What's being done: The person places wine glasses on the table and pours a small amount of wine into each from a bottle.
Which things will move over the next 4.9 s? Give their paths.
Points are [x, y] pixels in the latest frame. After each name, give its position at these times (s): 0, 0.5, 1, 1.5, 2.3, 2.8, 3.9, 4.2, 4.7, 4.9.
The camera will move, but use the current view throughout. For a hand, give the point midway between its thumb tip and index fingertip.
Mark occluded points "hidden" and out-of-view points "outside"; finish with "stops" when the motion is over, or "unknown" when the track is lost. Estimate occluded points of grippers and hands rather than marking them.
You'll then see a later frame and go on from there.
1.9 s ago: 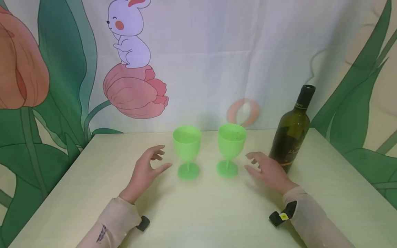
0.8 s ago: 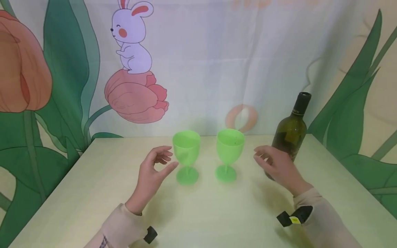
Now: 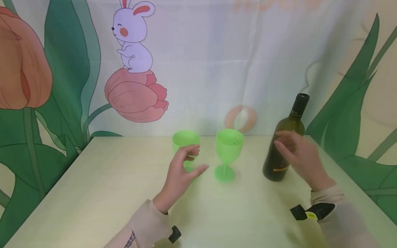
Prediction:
left hand: [203, 154] [215, 156] [220, 150] [221, 149] [224, 144] [225, 144] [224, 147] [224, 149] stops
right hand: [270, 138] [288, 135] [297, 136] [291, 134] [284, 132] stops

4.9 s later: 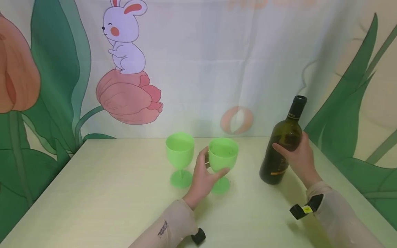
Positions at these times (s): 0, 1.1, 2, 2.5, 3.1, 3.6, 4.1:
dark green wine bottle: [282, 146] [280, 153] [277, 157] [277, 157] [278, 157] stops
right hand: [279, 135] [270, 143] [262, 150] [264, 153] [265, 155] stops

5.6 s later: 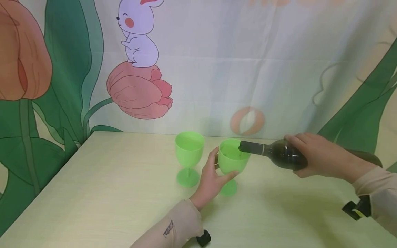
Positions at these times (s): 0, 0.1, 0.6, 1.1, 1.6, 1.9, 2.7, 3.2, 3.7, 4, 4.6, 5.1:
dark green wine bottle: [297, 157] [297, 157] [297, 157] [296, 157] [296, 157] [295, 157] [290, 158] [288, 158] stops
right hand: [282, 153] [282, 153] [282, 153] [282, 154] [282, 154] [281, 154] [276, 156] [274, 154] [272, 153] [268, 154] [268, 155] [271, 151]

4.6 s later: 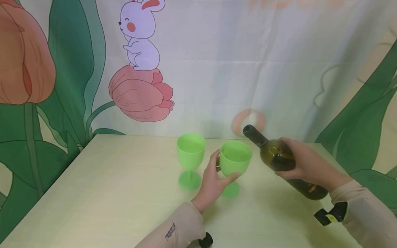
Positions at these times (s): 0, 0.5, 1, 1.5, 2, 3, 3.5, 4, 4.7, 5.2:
green plastic wine glass: [235, 161] [235, 161] [235, 161] [235, 161] [235, 161] [236, 160] [237, 157] [239, 154] stops
right hand: [269, 157] [273, 153] [277, 146] [278, 146] [279, 146] [281, 147] stops

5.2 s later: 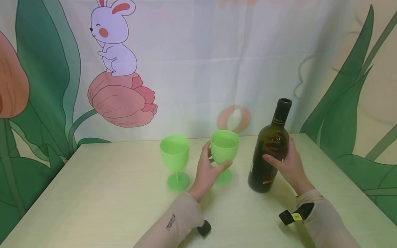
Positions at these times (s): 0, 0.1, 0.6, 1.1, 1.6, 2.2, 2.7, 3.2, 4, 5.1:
green plastic wine glass: [176, 156] [176, 156] [176, 156] [176, 156] [176, 156] [176, 156] [176, 156] [176, 156] [175, 156] [186, 161]
left hand: [220, 147] [220, 147] [216, 153] [215, 162] [215, 168] [196, 169] [176, 160] [170, 155] [175, 155] [184, 161]

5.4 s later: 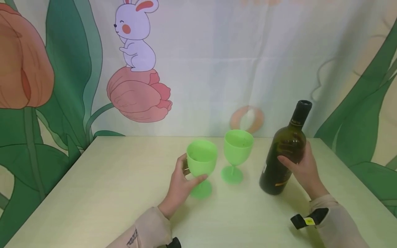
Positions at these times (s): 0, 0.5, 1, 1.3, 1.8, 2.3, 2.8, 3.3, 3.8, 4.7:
dark green wine bottle: [285, 154] [284, 153] [285, 155] [287, 154] [280, 158] [276, 158] [271, 162] [267, 164] stops
right hand: [279, 144] [279, 143] [279, 144] [278, 142] [266, 147] [259, 150] [254, 156] [251, 160] stops

